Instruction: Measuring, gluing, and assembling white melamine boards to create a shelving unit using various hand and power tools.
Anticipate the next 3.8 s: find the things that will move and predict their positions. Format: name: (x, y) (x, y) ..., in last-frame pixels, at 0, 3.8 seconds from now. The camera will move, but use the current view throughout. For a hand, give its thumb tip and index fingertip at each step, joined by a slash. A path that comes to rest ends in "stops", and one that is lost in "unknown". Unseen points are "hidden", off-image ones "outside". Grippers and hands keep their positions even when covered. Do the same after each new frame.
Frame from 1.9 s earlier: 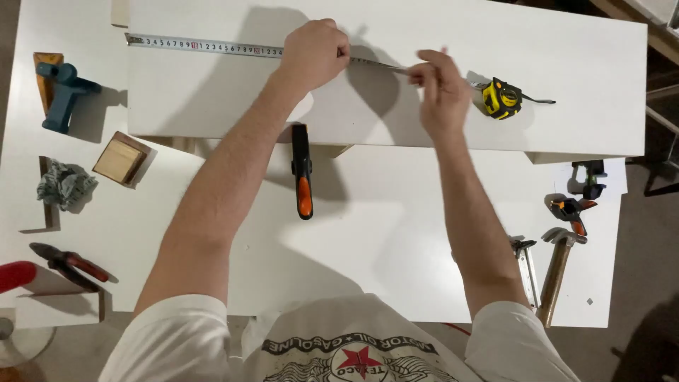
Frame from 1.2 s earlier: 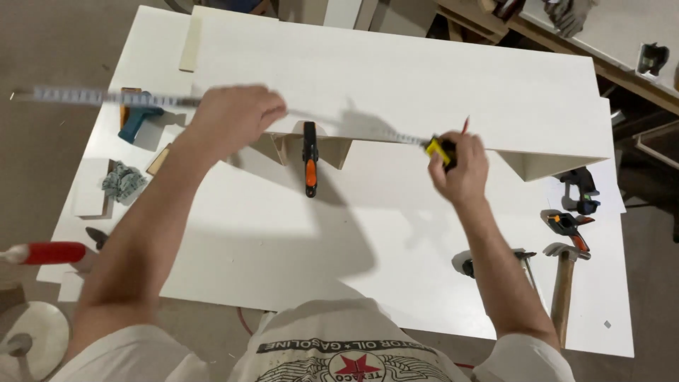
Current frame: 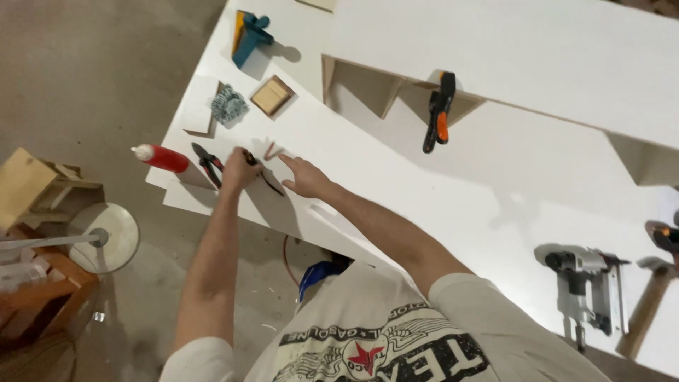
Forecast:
yellow and black tape measure: (249, 158) (221, 155)

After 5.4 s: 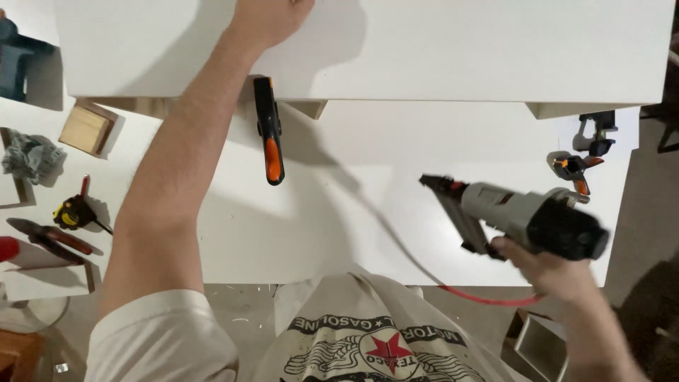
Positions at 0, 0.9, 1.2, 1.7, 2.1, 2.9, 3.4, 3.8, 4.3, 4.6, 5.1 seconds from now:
pneumatic nail gun: (515, 218) (459, 228) (455, 232) (447, 230) stops
wooden-handled claw hammer: (568, 197) (568, 197) (568, 197) (550, 231) (544, 226) (562, 222) (355, 73) (337, 57) (341, 58) (361, 131) (455, 273)
right hand: (498, 240)/(512, 218) (441, 247)/(456, 233) (446, 252)/(461, 238) (540, 251)/(550, 252) (531, 247)/(540, 245) (541, 244)/(541, 242) (363, 121)/(367, 102) (342, 100)/(347, 78) (342, 104)/(344, 83) (357, 169)/(364, 138) (439, 291)/(453, 270)

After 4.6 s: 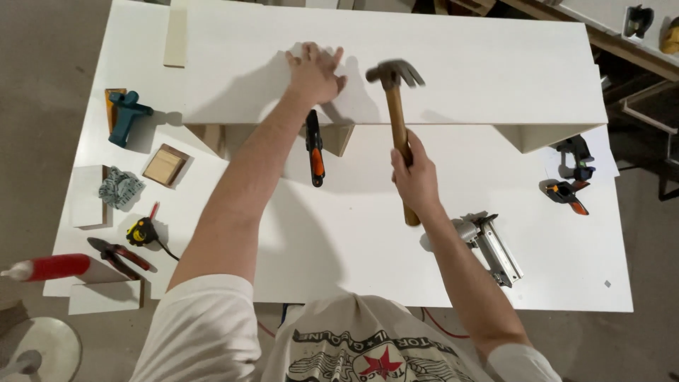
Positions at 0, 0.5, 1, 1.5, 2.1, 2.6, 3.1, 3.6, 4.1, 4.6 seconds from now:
pneumatic nail gun: (483, 244) (483, 244) (483, 244) (483, 244) (479, 239) (538, 241) stops
wooden-handled claw hammer: (399, 127) (487, 255) (585, 263) (594, 245) (594, 255) stops
black and orange spring clamp: (314, 149) (314, 149) (314, 149) (314, 149) (314, 149) (314, 149) (321, 145) (342, 167) (383, 231) (376, 233)
left hand: (349, 79)/(345, 48) (301, 88)/(288, 63) unknown
right hand: (399, 152)/(401, 132) (475, 274)/(485, 256) (567, 283)/(573, 278) (584, 263)/(595, 259) (468, 264)/(482, 253) (518, 253)/(528, 239) (315, 159)/(327, 166) (331, 187)/(339, 192) (372, 250)/(397, 231) (321, 143)/(327, 126)

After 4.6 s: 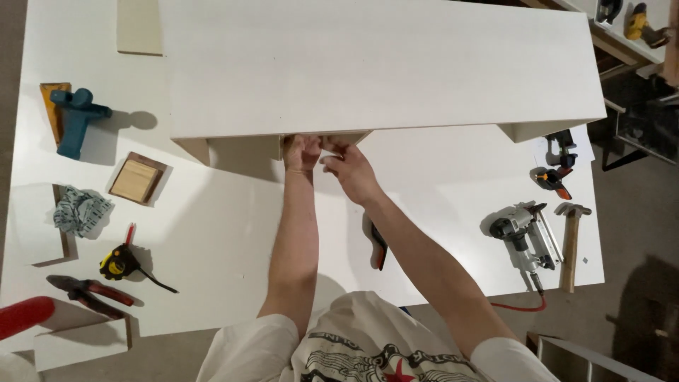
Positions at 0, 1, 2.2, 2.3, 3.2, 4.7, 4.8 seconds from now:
small white melamine board: hidden hidden hidden hidden hidden (303, 318) (282, 321)
left hand: (304, 135)/(305, 125) (287, 137)/(299, 131) (275, 142)/(291, 133) (275, 142)/(291, 134) (268, 133)/(287, 125) (332, 348)/(285, 300) (303, 355)/(261, 302)
right hand: (325, 162)/(330, 142) (305, 140)/(301, 112) (299, 144)/(298, 118) (300, 145)/(300, 120) (298, 139)/(300, 121) (311, 339)/(290, 295) (293, 342)/(272, 298)

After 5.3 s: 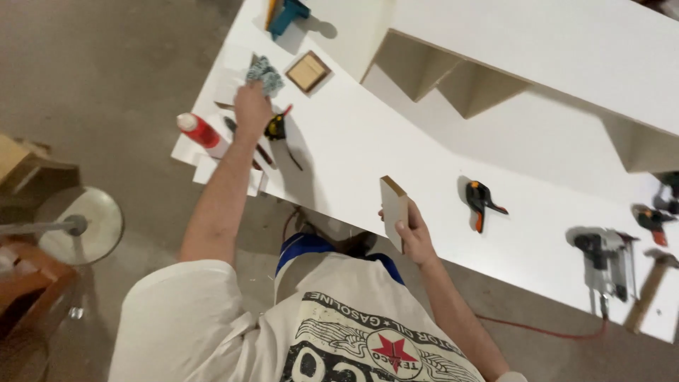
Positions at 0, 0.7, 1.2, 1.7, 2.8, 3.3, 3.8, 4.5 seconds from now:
small white melamine board: (395, 212) (391, 200) (398, 203) (396, 201) (433, 181) (443, 181) (388, 198) (298, 180)
grey patterned rag: (263, 74) (379, 167) (391, 177) (380, 159) (358, 196) (327, 162) (259, 91) (259, 91)
left hand: (267, 98)/(263, 90) (367, 177)/(383, 162) (376, 185)/(393, 179) (366, 173)/(383, 163) (357, 196)/(360, 185) (326, 166)/(327, 153) (314, 145)/(297, 120) (273, 223)/(267, 214)
right hand: (399, 221)/(397, 194) (384, 215)/(393, 183) (392, 216)/(399, 184) (393, 223)/(399, 189) (455, 177)/(427, 164) (440, 179)/(459, 166) (402, 183)/(382, 187) (302, 176)/(316, 180)

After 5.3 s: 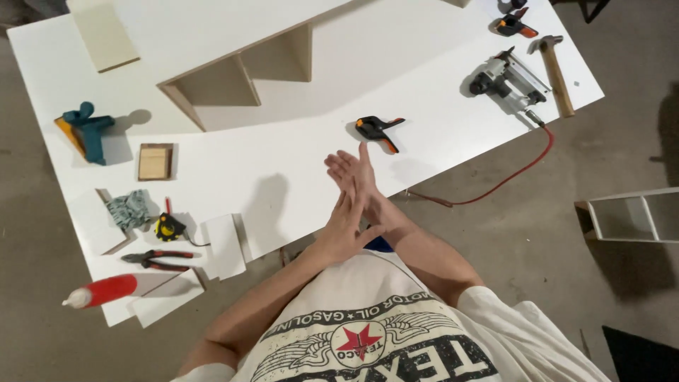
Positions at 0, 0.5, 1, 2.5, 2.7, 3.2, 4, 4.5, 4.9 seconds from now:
pneumatic nail gun: (508, 82) (508, 82) (508, 82) (510, 75) (511, 71) (534, 66) (576, 88) (570, 88) (550, 82)
black and orange spring clamp: (378, 132) (378, 132) (415, 108) (581, 59) stops
white melamine shelving unit: (286, 37) (286, 37) (286, 37) (286, 37) outside (290, 6) (369, 47) (380, 65) (372, 69)
left hand: (384, 228)/(365, 176) (339, 176)/(333, 177) (380, 177)/(371, 189) outside outside outside outside (442, 32)/(416, 27) (452, 52)/(426, 45)
right hand: (364, 142)/(334, 156) (377, 156)/(378, 144) (417, 123)/(424, 105) (504, 100)/(508, 97) (499, 92)/(505, 92) (516, 88)/(525, 93) (560, 109)/(567, 117) (550, 111)/(562, 108) (539, 102)/(548, 98)

